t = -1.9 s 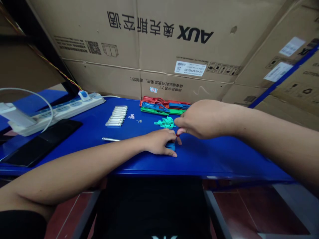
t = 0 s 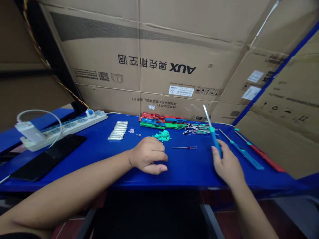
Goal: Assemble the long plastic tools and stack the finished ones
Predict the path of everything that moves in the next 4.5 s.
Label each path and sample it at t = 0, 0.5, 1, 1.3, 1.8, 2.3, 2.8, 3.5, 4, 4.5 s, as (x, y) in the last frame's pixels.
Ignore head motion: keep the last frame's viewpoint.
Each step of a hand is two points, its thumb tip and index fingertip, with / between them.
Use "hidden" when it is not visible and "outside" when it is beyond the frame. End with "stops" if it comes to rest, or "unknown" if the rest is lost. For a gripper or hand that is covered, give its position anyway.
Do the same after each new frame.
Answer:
assembled long blue lighter: (213, 134) (238, 147) (243, 147) (241, 146) (241, 146) (247, 152) stops
assembled long blue lighter: (244, 153) (241, 146) (246, 146) (244, 146) (244, 146) (252, 151) stops
blue plastic handle shell: hidden hidden hidden hidden hidden hidden hidden (156, 122) (172, 150) (172, 166)
left hand: (168, 169)/(166, 164) (169, 160)/(168, 158) (170, 158)/(168, 158) (170, 157)/(168, 157) (151, 126)/(150, 125) (151, 126)/(151, 127) (148, 119)/(148, 120) (151, 123)/(150, 123) (162, 150)/(162, 150) (168, 166)/(165, 162)
right hand: (212, 147)/(214, 142) (245, 151)/(244, 146) (248, 150)/(250, 149) (244, 151)/(247, 150) (240, 146)/(245, 147) (219, 134)/(219, 132) (209, 132)/(207, 131) (207, 129)/(204, 128) (206, 133)/(204, 133) (204, 133)/(202, 133)

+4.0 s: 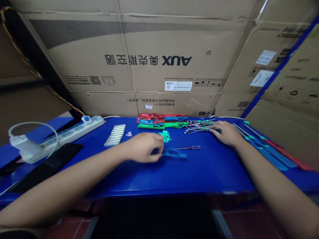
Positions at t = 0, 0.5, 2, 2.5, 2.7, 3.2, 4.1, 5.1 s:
blue plastic handle shell: (170, 153) (171, 171) (166, 171) (161, 165) (160, 160) (166, 162) (157, 161) (161, 163)
metal nozzle rod with wires: hidden hidden (199, 113) (178, 166) (174, 171) (173, 176) (166, 157) (167, 161)
left hand: (159, 154)/(160, 155) (166, 172)/(164, 168) (163, 155)/(163, 154) (158, 160)/(160, 158) (155, 155)/(159, 155) (162, 173)/(163, 172) (153, 162)/(158, 156) (161, 161)/(163, 157)
right hand: (210, 130)/(208, 129) (209, 130)/(207, 129) (195, 113)/(195, 115) (185, 165)/(180, 166) (182, 174)/(177, 175) (177, 174)/(172, 171) (163, 158)/(158, 158) (168, 167)/(163, 161)

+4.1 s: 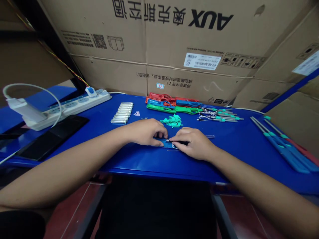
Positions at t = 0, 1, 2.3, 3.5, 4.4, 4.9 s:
blue plastic handle shell: (167, 145) (171, 147) (174, 144) (174, 146) (176, 146) (179, 146)
metal nozzle rod with wires: (177, 142) (178, 146) (179, 148) (178, 148) (189, 148) (188, 147)
left hand: (162, 145)/(167, 140) (171, 145)/(173, 142) (167, 145)/(173, 150) (168, 145)/(173, 149) (168, 145)/(178, 150) (168, 145)/(180, 151)
right hand: (174, 142)/(168, 142) (179, 152)/(173, 146) (185, 150)/(179, 151) (183, 148)/(179, 150) (195, 148)/(186, 147) (193, 146)/(185, 148)

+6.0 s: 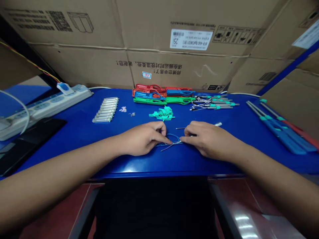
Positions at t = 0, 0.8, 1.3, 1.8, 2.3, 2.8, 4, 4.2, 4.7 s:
blue plastic handle shell: (172, 141) (174, 141) (175, 138) (174, 137) (174, 139) (171, 143) (168, 142) (166, 142) (163, 141)
metal nozzle rod with wires: (180, 141) (184, 141) (185, 139) (185, 138) (186, 139) (185, 142) (179, 143) (187, 143) (188, 142)
left hand: (159, 139)/(175, 145) (163, 140)/(177, 144) (171, 146)/(182, 140) (171, 146)/(183, 140) (172, 147)/(180, 139) (174, 156)/(176, 146) (162, 155)/(166, 148) (161, 154)/(165, 146) (156, 152)/(163, 147)
right hand: (193, 140)/(182, 141) (188, 139)/(181, 142) (188, 136)/(183, 141) (189, 137)/(184, 140) (188, 138)/(186, 140) (188, 141)/(183, 144) (186, 144)/(178, 146) (186, 145)/(178, 144) (175, 120)/(171, 118)

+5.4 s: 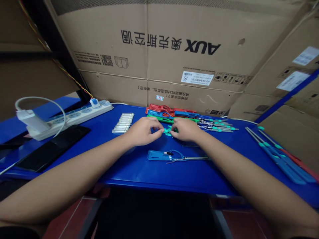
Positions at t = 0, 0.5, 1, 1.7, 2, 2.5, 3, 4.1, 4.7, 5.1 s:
metal nozzle rod with wires: (193, 158) (193, 158) (183, 158) (188, 158) (185, 157) (187, 157) hidden (189, 160) (191, 160) (192, 159)
small green plastic trigger: hidden (179, 142) (176, 153) (176, 155) (173, 155) (173, 154) (174, 156) (174, 158) (171, 154) (171, 153)
left hand: (163, 130)/(163, 132) (170, 149)/(170, 148) (167, 151)/(168, 153) (167, 152)/(176, 149) (168, 152)/(174, 154) (168, 153)/(172, 154) (168, 152)/(177, 154) (168, 153)/(178, 157) (169, 151)/(175, 153) (168, 151)/(174, 153)
right hand: (171, 131)/(173, 133) (184, 143)/(183, 144) (184, 156)/(183, 158) (185, 157)/(188, 161) (183, 157)/(183, 161) (179, 158)/(181, 161) (185, 160)/(180, 160) (180, 161)/(179, 167) (175, 156)/(178, 161) (174, 155)/(177, 159)

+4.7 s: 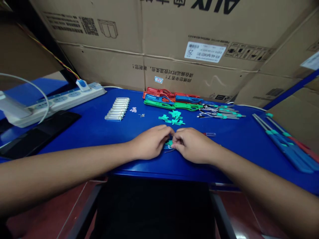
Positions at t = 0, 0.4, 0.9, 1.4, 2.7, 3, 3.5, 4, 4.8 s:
small clear fuel tube: (113, 119) (113, 119) (113, 119) (113, 118) (129, 125) (132, 124) (136, 122) (141, 121) (164, 128)
tiny pink plastic part: hidden hidden hidden hidden (134, 111) (154, 109) (169, 118) (174, 122) (169, 128)
left hand: (168, 140)/(175, 142) (167, 139)/(174, 142) (170, 132)/(177, 133) (114, 116)/(117, 117) (131, 111)/(130, 112) (154, 110)/(154, 112) (164, 117)/(167, 114) (146, 122)/(143, 123) (162, 128)/(169, 128)
right hand: (174, 145)/(178, 150) (173, 144)/(177, 148) (181, 121)/(182, 125) (182, 117)/(181, 121) (180, 120)/(179, 123) (170, 124)/(170, 125) (172, 120)/(169, 126) (176, 124)/(176, 130) (172, 131)/(173, 134)

